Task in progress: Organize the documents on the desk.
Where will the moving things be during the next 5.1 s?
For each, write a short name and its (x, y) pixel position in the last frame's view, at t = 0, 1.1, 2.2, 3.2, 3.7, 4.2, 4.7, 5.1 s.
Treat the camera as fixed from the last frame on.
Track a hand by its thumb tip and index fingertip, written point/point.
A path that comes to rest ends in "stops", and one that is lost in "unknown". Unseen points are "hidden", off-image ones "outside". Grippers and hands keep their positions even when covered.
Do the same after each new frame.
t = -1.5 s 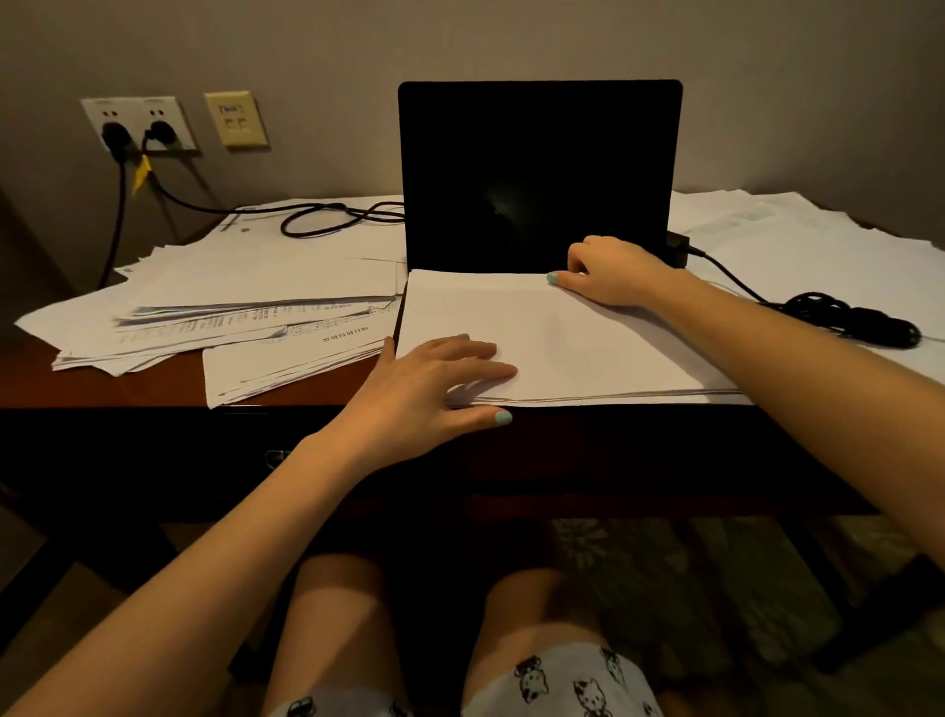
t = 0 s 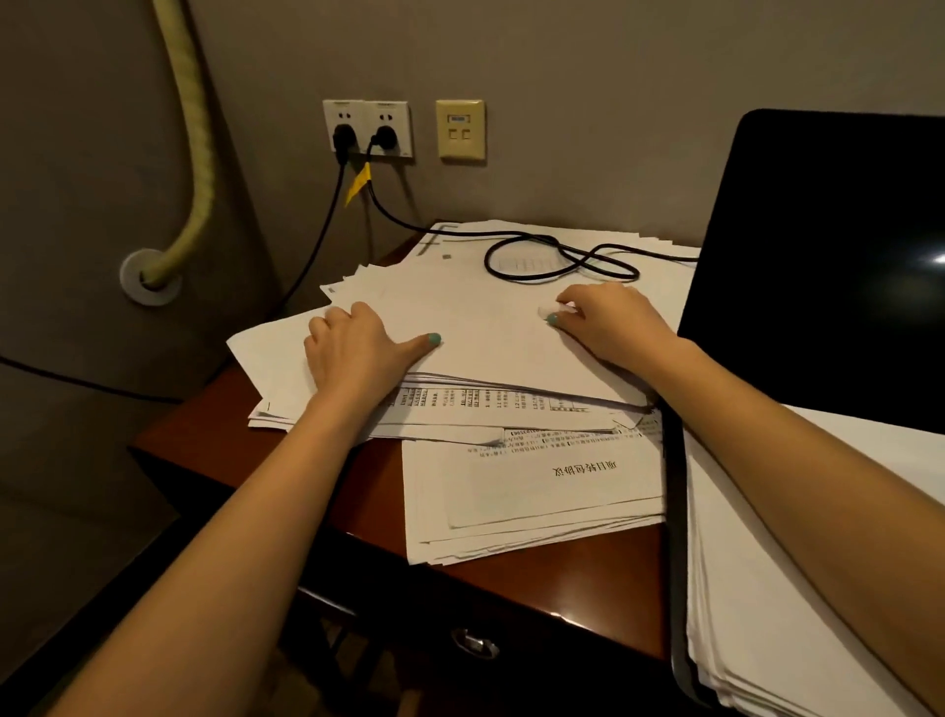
thin bunch of blank white sheets: (480, 334) (470, 335) (420, 357) (474, 212) (496, 328) (487, 368) (486, 390) (442, 324)
left hand: (434, 329)/(364, 322) (360, 317)/(359, 331) (302, 359)/(286, 364) (383, 279)/(372, 268) (391, 319)/(372, 320) (393, 335)/(357, 306) (361, 322)/(346, 318) (290, 265)/(273, 275)
right hand: (554, 307)/(564, 299) (515, 341)/(514, 316) (495, 317)/(525, 310) (577, 234)/(573, 233) (592, 263)/(625, 236) (559, 312)/(590, 303) (550, 321)/(564, 309) (547, 270)/(572, 286)

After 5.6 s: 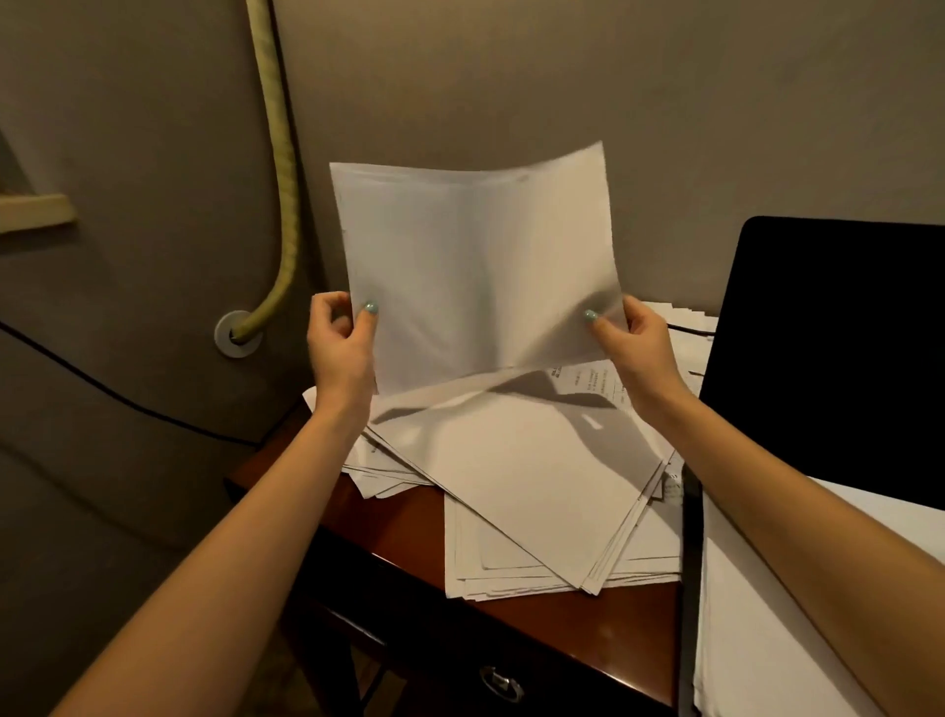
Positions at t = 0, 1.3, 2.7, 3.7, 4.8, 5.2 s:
thin bunch of blank white sheets: (480, 271) (532, 304) (862, 467) (860, 590) stops
bunch of blank-topped sheets with printed tables: (524, 473) (524, 473) (524, 473) (524, 473) (493, 447) (486, 465)
left hand: (371, 300)/(361, 297) (402, 334)/(397, 323) (765, 533)/(750, 513) (478, 450)/(463, 437) (386, 386)/(369, 379) (365, 386)/(353, 380)
right hand: (588, 318)/(583, 305) (611, 303)/(605, 297) outside (651, 445)/(659, 430) (633, 352)/(632, 354) (595, 386)/(584, 380)

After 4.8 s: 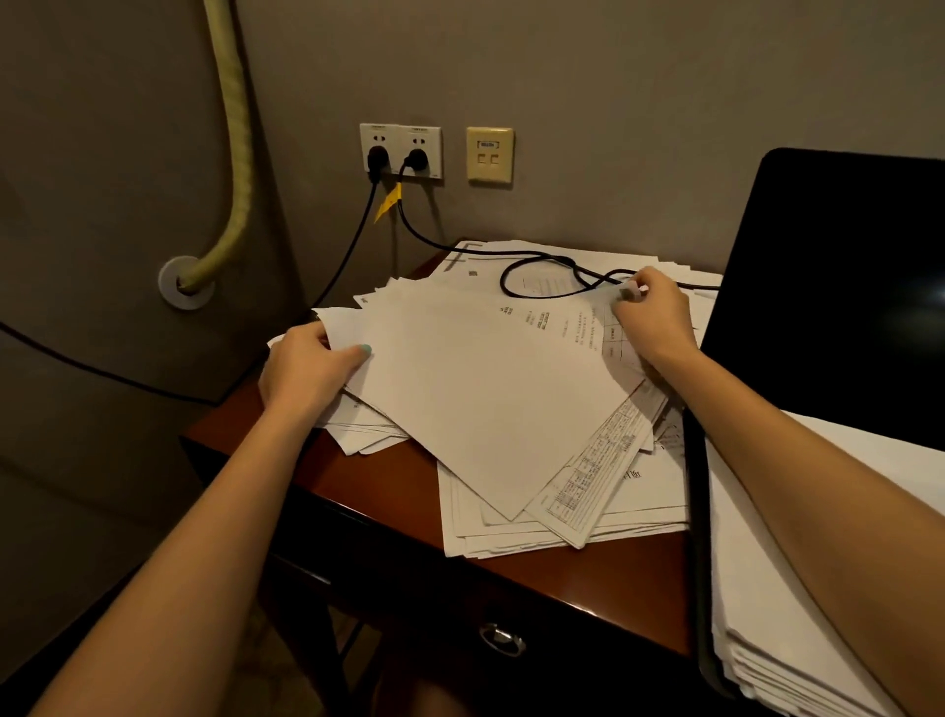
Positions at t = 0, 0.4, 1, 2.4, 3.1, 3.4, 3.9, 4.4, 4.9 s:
bunch of blank-topped sheets with printed tables: (487, 399) (479, 418) (466, 249) (523, 198) (643, 270) (811, 392) (863, 510) (859, 545) (859, 545)
bunch of documents with sparse cover text: hidden hidden hidden (535, 379) (535, 379) (535, 379) (535, 379) (535, 379) (494, 344)
left hand: (365, 335)/(345, 328) (340, 335)/(326, 329) (361, 296)/(324, 284) (486, 239)/(481, 234) (490, 243)/(488, 234) (678, 409)/(667, 388) (795, 593)/(730, 523) (455, 360)/(431, 359) (393, 350)/(351, 340)
right hand: (629, 302)/(628, 303) (590, 337)/(577, 330) (584, 265)/(595, 236) (591, 265)/(592, 256) (911, 281)/(893, 270) outside outside (714, 388)/(715, 410) (570, 345)/(621, 351)

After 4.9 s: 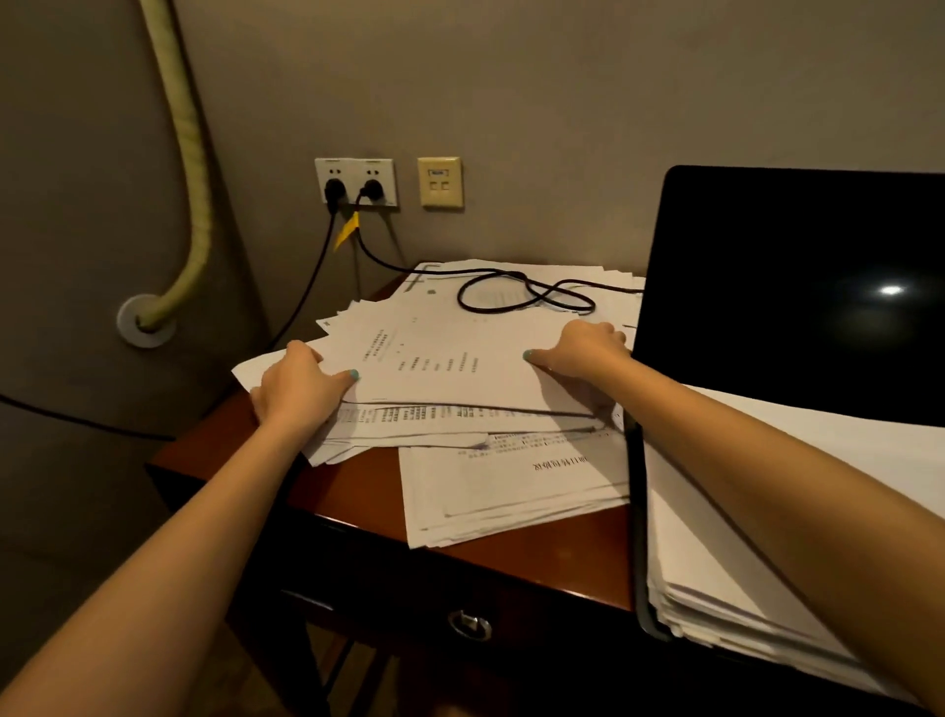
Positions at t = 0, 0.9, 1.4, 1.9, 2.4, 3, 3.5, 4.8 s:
bunch of documents with sparse cover text: (450, 355) (425, 330) (416, 249) (427, 267) (440, 283) (688, 308) outside (891, 565)
left hand: (355, 367)/(313, 361) (297, 315)/(290, 306) (300, 295)/(261, 272) (342, 312)/(333, 296) (346, 321)/(343, 303) (498, 294)/(498, 277) (725, 476)/(669, 436) (809, 648)/(787, 579)
right hand: (522, 350)/(570, 353) (525, 324)/(539, 323) (532, 262)/(535, 238) (540, 259)/(537, 264) (548, 256)/(544, 254) (860, 273)/(858, 278) outside (782, 406)/(789, 415)

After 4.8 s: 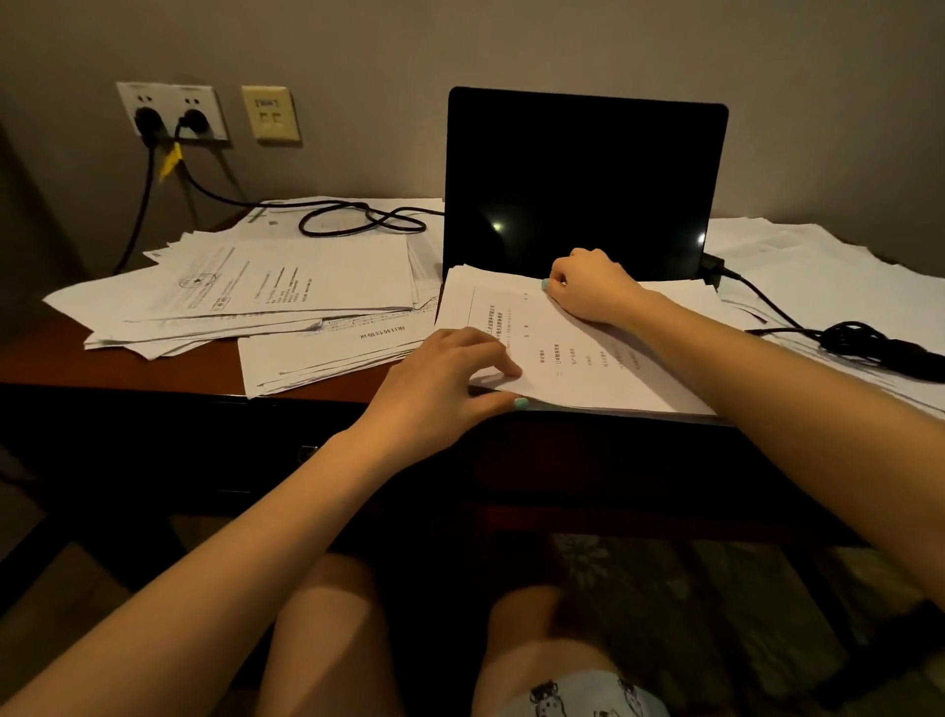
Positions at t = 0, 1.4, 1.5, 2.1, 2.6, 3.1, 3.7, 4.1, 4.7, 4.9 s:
bunch of documents with sparse cover text: (576, 343) (550, 362) stops
bunch of documents with a round stamp: (281, 278) (303, 274) (294, 266) (328, 217) (318, 219) (294, 246) (276, 248) (278, 250) (278, 233) (283, 247)
left hand: (526, 395)/(522, 366) (205, 266)/(164, 260) (194, 264)/(141, 264) (240, 273)/(155, 273) (198, 258)/(182, 261) (188, 245)/(187, 258) (224, 246)/(201, 225) (245, 253)/(223, 231) (219, 235)/(217, 228) (151, 230)/(169, 238)
right hand: (547, 276)/(557, 285) (367, 252)/(371, 247) (370, 254)/(364, 245) (416, 205)/(405, 193) (411, 196)/(407, 184) (395, 222)/(394, 214) (358, 243)/(358, 249) (352, 256)/(360, 259) (353, 228)/(355, 211) (368, 232)/(382, 219)

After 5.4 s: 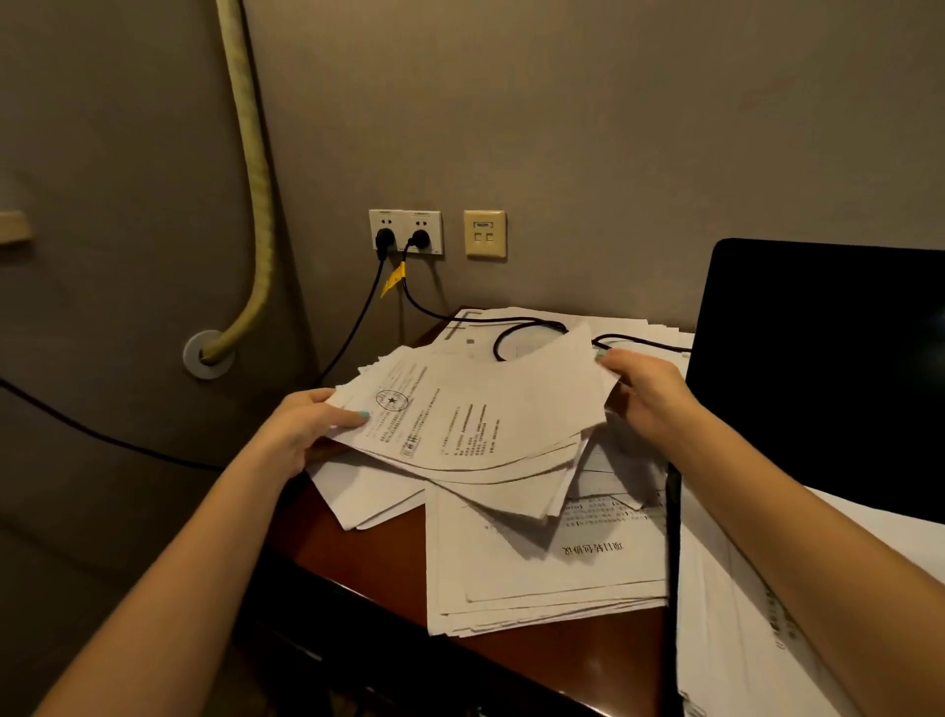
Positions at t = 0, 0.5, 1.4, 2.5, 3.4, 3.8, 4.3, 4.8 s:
bunch of documents with a round stamp: (472, 411) (477, 339) (486, 346) (834, 444) (863, 580) stops
few plain white sheets: (366, 488) (366, 488) (366, 488) (366, 488) (366, 488) (366, 488) (348, 461) (321, 467)
left hand: (372, 424)/(355, 400) (376, 411)/(368, 383) (406, 383)/(402, 365) (744, 483)/(736, 477) (458, 467)/(450, 466) (325, 441)/(282, 446) (331, 421)/(325, 427) (334, 430)/(307, 422)
right hand: (595, 357)/(594, 353) (583, 331)/(591, 309) (602, 326)/(604, 322) outside (682, 503)/(679, 491) (513, 474)/(527, 419) (536, 436)/(529, 438) (514, 489)/(511, 435)

